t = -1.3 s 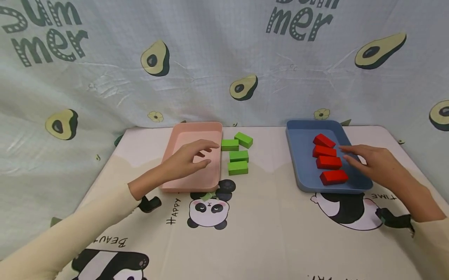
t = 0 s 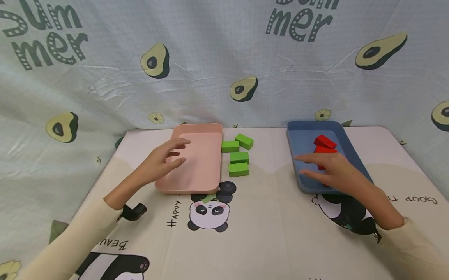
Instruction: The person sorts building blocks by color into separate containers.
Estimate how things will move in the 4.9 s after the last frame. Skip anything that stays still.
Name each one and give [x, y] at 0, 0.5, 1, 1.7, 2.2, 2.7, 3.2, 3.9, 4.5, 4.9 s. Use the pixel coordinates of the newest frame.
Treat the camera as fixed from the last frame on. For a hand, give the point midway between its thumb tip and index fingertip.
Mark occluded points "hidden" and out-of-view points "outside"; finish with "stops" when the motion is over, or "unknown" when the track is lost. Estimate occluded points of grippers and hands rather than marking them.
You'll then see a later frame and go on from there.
left hand: [185, 151] [169, 151] [160, 155] [164, 157] stops
right hand: [297, 168] [284, 175] [268, 176] [252, 175] [247, 171] [244, 169] [235, 173] [234, 173] [236, 178] [237, 177]

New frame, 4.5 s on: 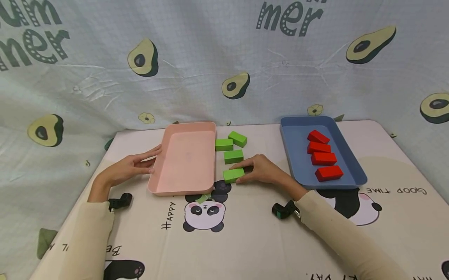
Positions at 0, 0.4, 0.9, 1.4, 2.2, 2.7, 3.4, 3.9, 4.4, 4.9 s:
green block: [234, 175] [234, 174] [234, 177] [232, 172] [227, 170] [220, 167] [214, 163] [207, 162] [200, 164] [195, 162]
right hand: [230, 177] [231, 176] [233, 177] [230, 174] [225, 170] [219, 167] [213, 163] [206, 162] [199, 163] [194, 162]

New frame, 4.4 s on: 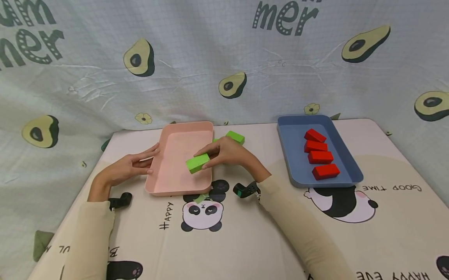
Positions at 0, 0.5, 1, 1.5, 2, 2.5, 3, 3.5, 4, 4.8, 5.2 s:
green block: [198, 163] [193, 161] [184, 162] [175, 161] [169, 159] [167, 157] [167, 159] [169, 165] stops
right hand: [197, 163] [191, 162] [182, 162] [174, 161] [169, 159] [166, 157] [164, 158] [166, 165] [164, 166] [178, 157] [193, 154]

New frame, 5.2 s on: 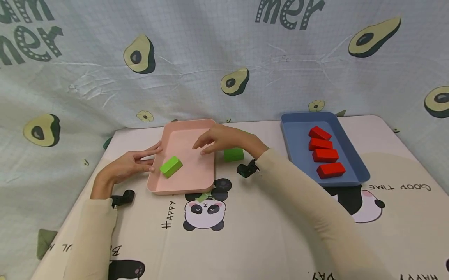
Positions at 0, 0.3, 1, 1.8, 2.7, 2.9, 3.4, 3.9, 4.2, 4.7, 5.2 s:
green block: [234, 155] [234, 155] [234, 155] [234, 155] [231, 159] [230, 160] [232, 162] [224, 160] [224, 156] [222, 157] [220, 159]
right hand: [195, 153] [208, 152] [231, 151] [235, 152] [232, 153] [231, 156] [231, 161] [224, 157] [222, 156] [218, 155] [215, 158]

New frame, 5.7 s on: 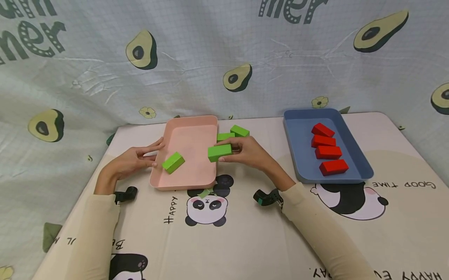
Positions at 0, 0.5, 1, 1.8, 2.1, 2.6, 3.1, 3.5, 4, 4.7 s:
green block: [220, 152] [218, 156] [215, 153] [209, 155] [206, 157] [205, 157] [199, 159] [197, 158] [194, 159] [189, 161]
right hand: [215, 154] [214, 157] [211, 155] [208, 156] [205, 157] [203, 157] [197, 159] [195, 159] [192, 160] [187, 160]

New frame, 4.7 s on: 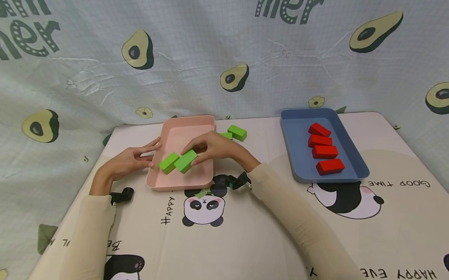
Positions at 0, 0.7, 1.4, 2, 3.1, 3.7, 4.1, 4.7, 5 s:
green block: [186, 161] [181, 164] [176, 166] [177, 166] [176, 168] stops
right hand: [184, 160] [179, 162] [176, 164] [175, 164] [172, 166] [171, 165] [180, 154] [212, 139] [224, 132]

